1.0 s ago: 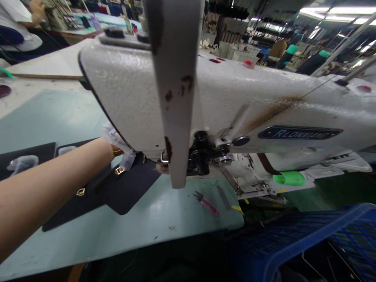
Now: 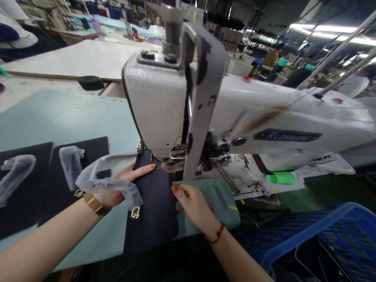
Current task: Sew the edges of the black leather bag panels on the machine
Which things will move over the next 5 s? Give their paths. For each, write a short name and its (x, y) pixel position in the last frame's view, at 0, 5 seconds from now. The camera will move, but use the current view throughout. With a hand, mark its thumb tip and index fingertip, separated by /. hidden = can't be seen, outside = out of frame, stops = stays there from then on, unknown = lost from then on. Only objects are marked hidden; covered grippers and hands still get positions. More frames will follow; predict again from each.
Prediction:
black leather panel with wrapped handle: (152, 192) (154, 183)
right hand: (173, 188)/(171, 201) (171, 198)/(163, 214)

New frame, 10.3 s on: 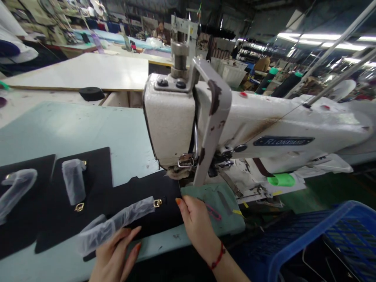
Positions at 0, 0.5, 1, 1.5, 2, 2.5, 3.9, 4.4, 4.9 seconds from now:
black leather panel with wrapped handle: (126, 213) (108, 219) (112, 209) (113, 196) (111, 198) (118, 190) (110, 189) stops
left hand: (135, 237)/(137, 220) (146, 208)/(154, 198) unknown
right hand: (179, 197)/(183, 213) (178, 197)/(183, 214) (177, 190)/(183, 207) (176, 191)/(176, 208) (175, 199)/(174, 219) (175, 185)/(172, 206) (172, 198)/(164, 214) (176, 217)/(172, 235) (174, 218)/(171, 235)

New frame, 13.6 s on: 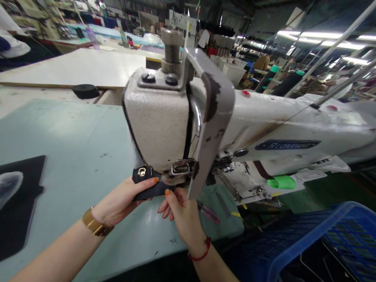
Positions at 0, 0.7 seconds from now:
left hand: (159, 180)/(158, 182) (160, 174)/(160, 168)

